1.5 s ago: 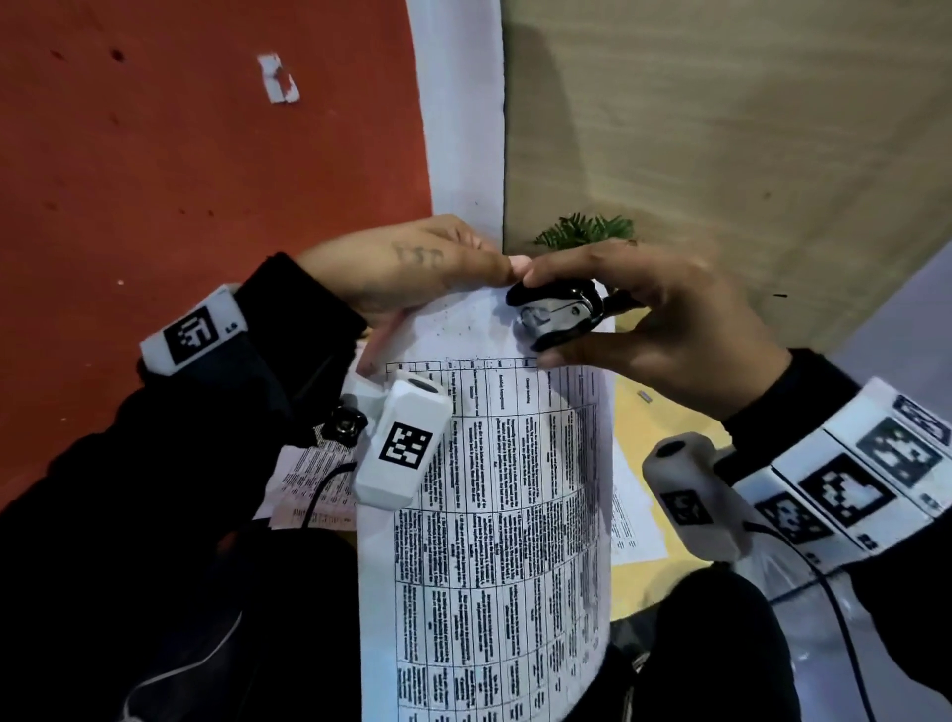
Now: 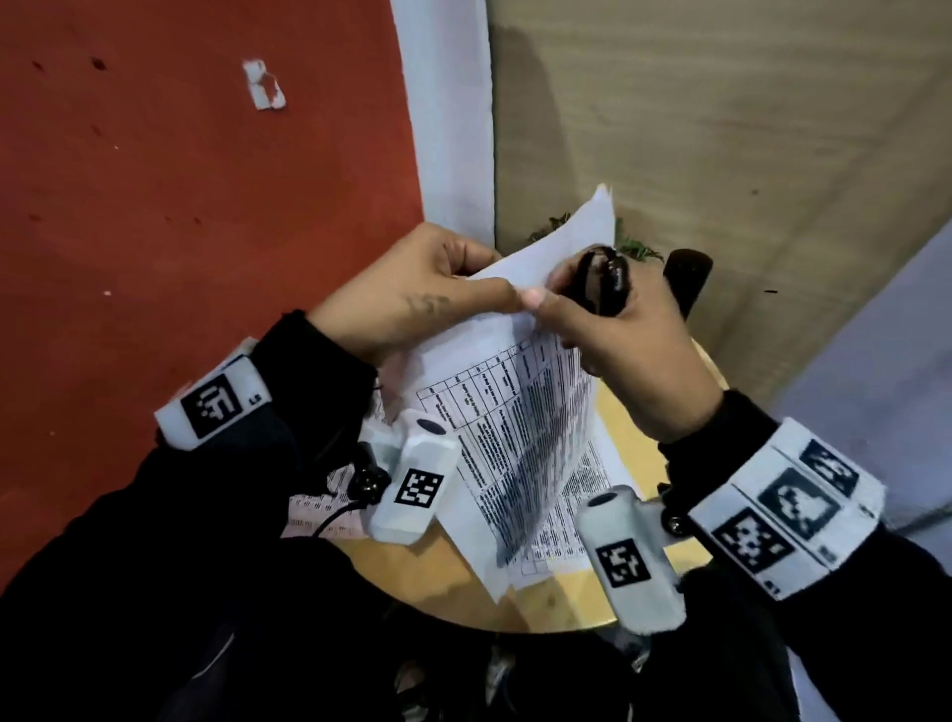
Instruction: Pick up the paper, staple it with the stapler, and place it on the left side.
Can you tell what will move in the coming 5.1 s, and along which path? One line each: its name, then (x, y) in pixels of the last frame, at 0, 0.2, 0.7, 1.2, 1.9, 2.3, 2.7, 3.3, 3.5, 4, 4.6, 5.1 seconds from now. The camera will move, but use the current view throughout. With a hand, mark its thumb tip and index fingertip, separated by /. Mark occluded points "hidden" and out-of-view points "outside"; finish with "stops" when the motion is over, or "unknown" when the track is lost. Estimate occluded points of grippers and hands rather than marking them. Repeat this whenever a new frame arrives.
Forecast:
black staple remover: (601, 281) (588, 286) (572, 284) (577, 291) (585, 295) (590, 357) (577, 343) (563, 335) (538, 351) (562, 494) (562, 527) (550, 528)
printed paper sheets: (503, 409) (485, 423) (495, 416) (488, 409) (492, 415) (453, 427) (428, 412) (439, 375) (427, 347) (363, 440) (349, 443) (349, 443)
printed paper sheets: (573, 514) (573, 514) (573, 514) (573, 514) (573, 514) (573, 514) (573, 514) (573, 514) (573, 514) (573, 514) (573, 514) (584, 396)
left hand: (534, 303)/(535, 320) (515, 290)/(509, 319) (541, 297)/(540, 322) (534, 299)/(513, 313) (541, 304)/(518, 328) (451, 326)/(425, 339) (446, 313)/(427, 320) (383, 313)/(363, 294) (364, 375)/(376, 360) (333, 431)/(294, 423) (482, 439)/(457, 415) (520, 461)/(491, 432)
right hand: (526, 286)/(550, 300) (511, 298)/(526, 299) (518, 308)/(519, 320) (523, 314)/(543, 329) (530, 306)/(540, 321) (571, 370)/(590, 389) (544, 353)/(548, 323) (518, 345)/(522, 334) (505, 337)/(511, 338) (553, 504)/(557, 498) (555, 519)/(560, 485) (556, 526)/(555, 487)

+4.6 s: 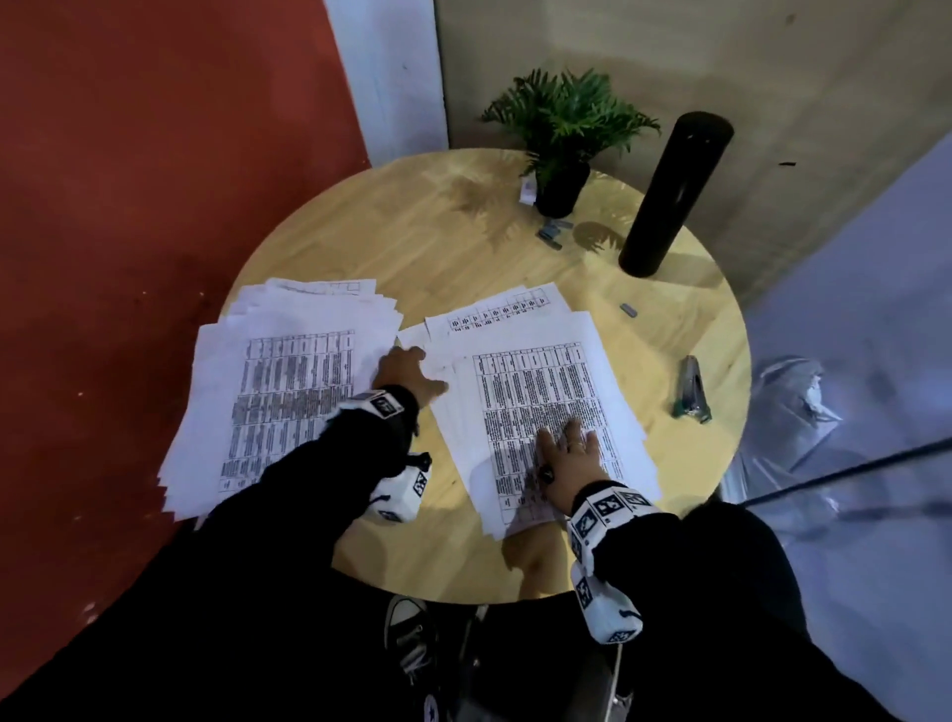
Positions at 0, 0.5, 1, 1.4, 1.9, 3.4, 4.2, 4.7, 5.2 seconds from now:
black staple remover: (546, 475) (533, 477) (532, 474) (576, 435) (617, 288) (869, 175) hidden (655, 349) (659, 363)
printed paper sheets: (533, 420) (557, 407) (545, 405) (522, 364) (497, 284) hidden hidden hidden hidden
left hand: (447, 384)/(416, 356) (494, 405)/(459, 372) (486, 394)/(463, 389) (455, 364)/(426, 345) (402, 295)/(386, 282) (370, 206)/(361, 240) (432, 224)/(400, 277) (429, 214)/(485, 293) (424, 216)/(471, 291)
right hand: (538, 469)/(542, 427) (539, 476)/(536, 430) (540, 481)/(535, 430) (567, 438)/(589, 422) (581, 295)/(607, 259) (829, 8)/(808, 71) unknown

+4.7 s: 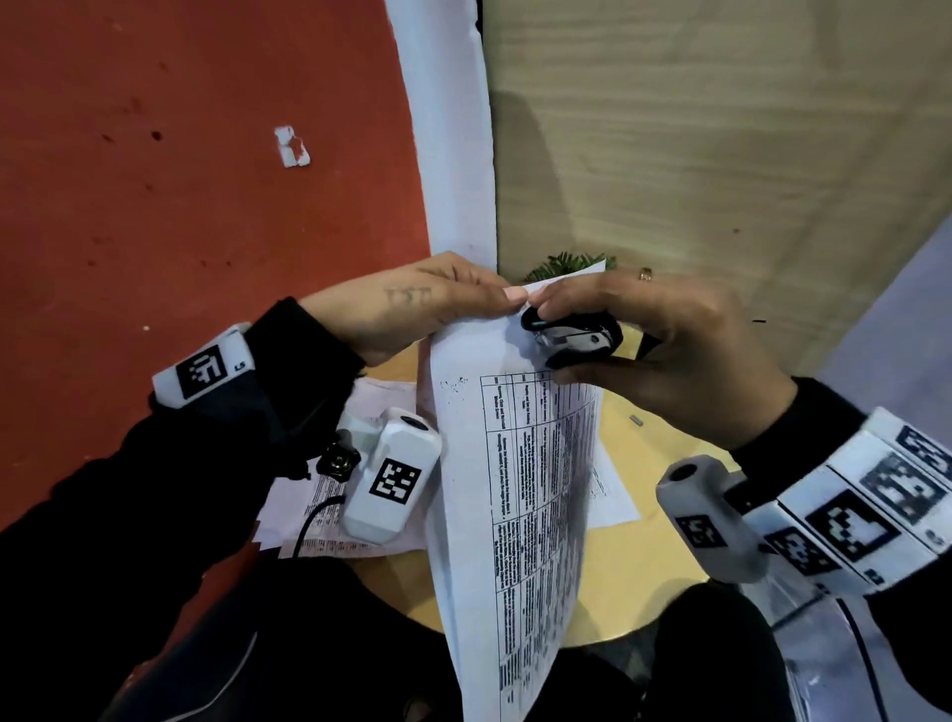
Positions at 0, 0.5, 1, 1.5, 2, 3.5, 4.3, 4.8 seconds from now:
black staple remover: (573, 335) (572, 336) (571, 334) (578, 335) (575, 337) (586, 312) (548, 312) (542, 322)
printed paper sheets: (518, 484) (521, 490) (511, 490) (528, 505) (509, 506) (564, 398) (504, 416) (507, 449)
left hand: (515, 304)/(528, 338) (515, 303)/(522, 338) (530, 323)/(524, 342) (508, 312)/(526, 346) (527, 318)/(530, 347) (550, 305)/(517, 316) (503, 315)/(503, 330) (494, 302)/(500, 331)
right hand: (548, 372)/(539, 310) (545, 371)/(538, 317) (543, 369)/(534, 315) (557, 379)/(542, 312) (552, 378)/(538, 316) (542, 325)/(563, 293) (537, 336)/(532, 292) (530, 342)/(520, 303)

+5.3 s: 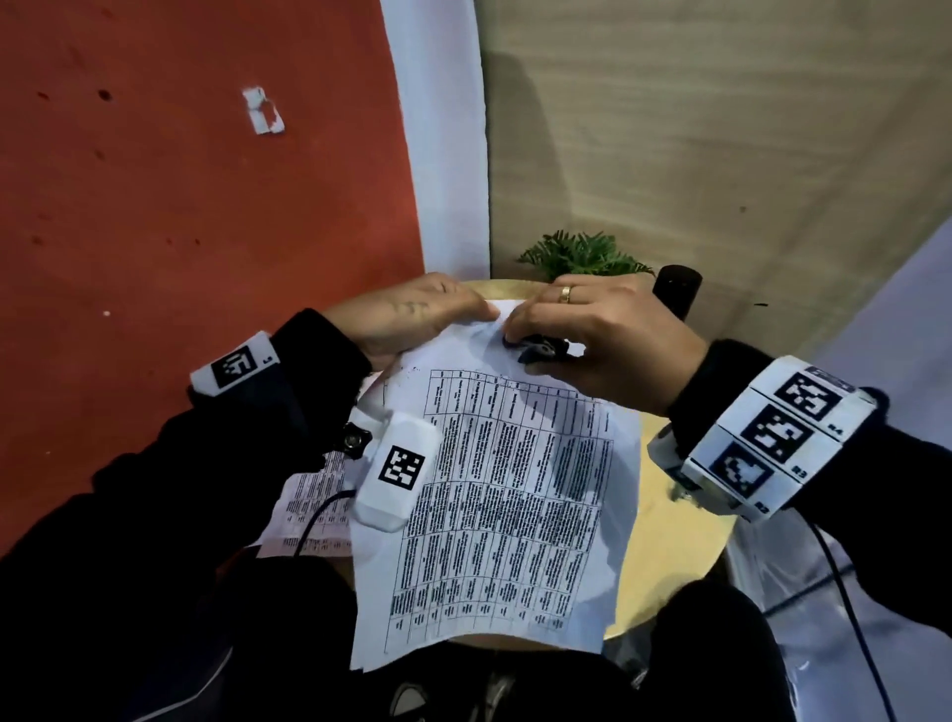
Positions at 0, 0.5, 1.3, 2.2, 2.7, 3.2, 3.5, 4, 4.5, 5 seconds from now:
black staple remover: (538, 347) (582, 284) (549, 339) (607, 401) (553, 427) (435, 454) (449, 472) hidden hidden hidden
printed paper sheets: (498, 484) (527, 441) (504, 425) (487, 422) (408, 401) (349, 424) (357, 447) (378, 435) (393, 427) (393, 427)
printed paper sheets: (611, 489) (611, 489) (611, 489) (611, 489) (611, 489) (611, 489) (611, 489) (543, 419) (572, 413) (570, 407)
left hand: (493, 317)/(508, 363) (515, 315)/(513, 321) (523, 304)/(516, 324) (449, 291)/(445, 297) (394, 303)/(393, 301) (361, 332)/(329, 315) (385, 478)/(375, 460) (392, 504)/(377, 456) (482, 463)/(431, 445) (482, 456)/(461, 440)
right hand: (522, 349)/(510, 334) (535, 305)/(561, 267) (520, 307)/(525, 318) (582, 390)/(589, 406) (524, 436)/(525, 414) (420, 440)/(425, 446) (432, 451)/(433, 454) (542, 517)/(561, 489) (542, 514)/(562, 498) (539, 511)/(551, 502)

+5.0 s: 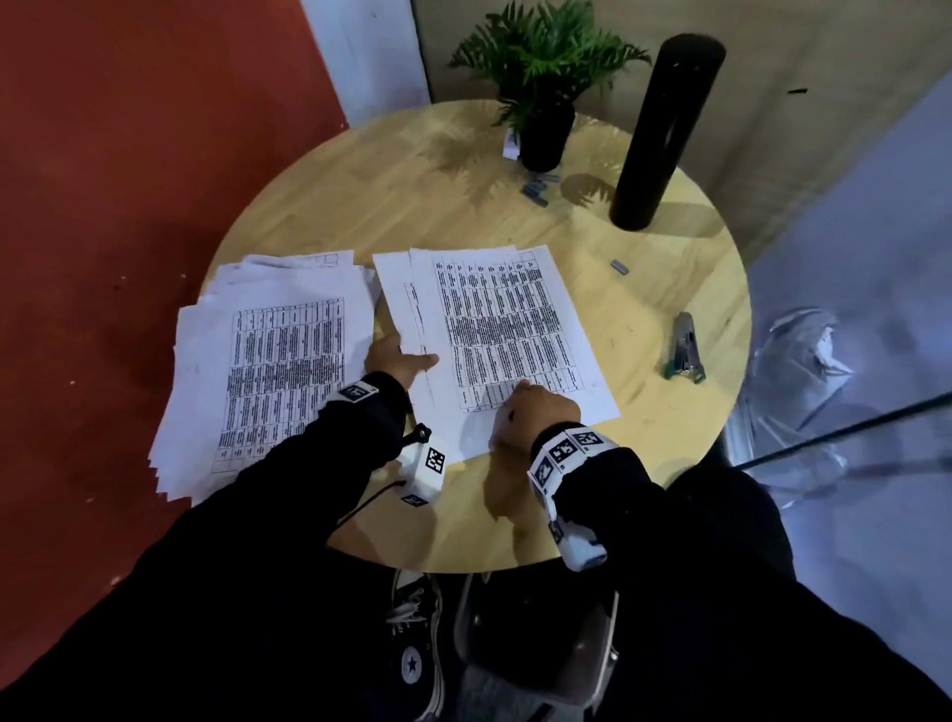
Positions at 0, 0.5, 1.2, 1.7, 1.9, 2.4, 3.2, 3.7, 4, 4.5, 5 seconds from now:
black staple remover: hidden (633, 256) (727, 144) (810, 130) outside hidden (344, 262) (361, 240) (379, 205) (399, 172) (443, 108)
printed paper sheets: (495, 339) (511, 262) (488, 237) (403, 269) (261, 330) hidden hidden hidden hidden (357, 379) (353, 242)
left hand: (434, 357)/(409, 338) (413, 294)/(397, 261) (294, 107)/outside (242, 79)/(200, 92) (219, 78)/(209, 101) unknown
right hand: (507, 415)/(521, 401) (586, 233)/(610, 216) (665, 87)/(716, 87) outside outside unknown

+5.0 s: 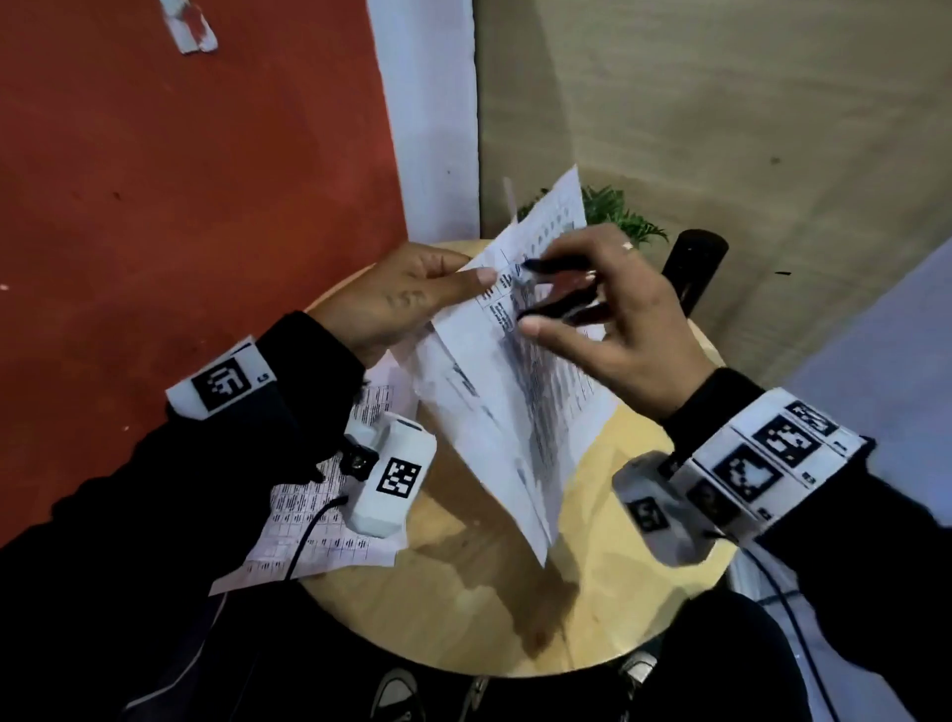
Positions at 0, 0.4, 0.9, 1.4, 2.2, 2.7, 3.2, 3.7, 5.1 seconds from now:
black staple remover: (562, 287) (571, 288) (575, 283) (569, 293) (560, 284) (562, 286) (567, 272) (549, 314) (525, 294)
printed paper sheets: (506, 365) (492, 365) (495, 373) (489, 370) (495, 369) (503, 366) (493, 365) (499, 411) (461, 421)
left hand: (500, 279)/(510, 301) (521, 270)/(514, 293) (525, 286)/(519, 300) (515, 296)/(506, 300) (512, 277)/(489, 282) (527, 290)/(516, 278) (526, 292)/(530, 283) (518, 296)/(534, 303) (484, 274)/(484, 293)
right hand: (521, 317)/(531, 269) (508, 287)/(527, 305) (506, 283)/(529, 293) (511, 282)/(528, 302) (507, 317)/(535, 259) (506, 280)/(526, 293) (510, 275)/(524, 292) (519, 306)/(526, 291) (488, 321)/(495, 255)

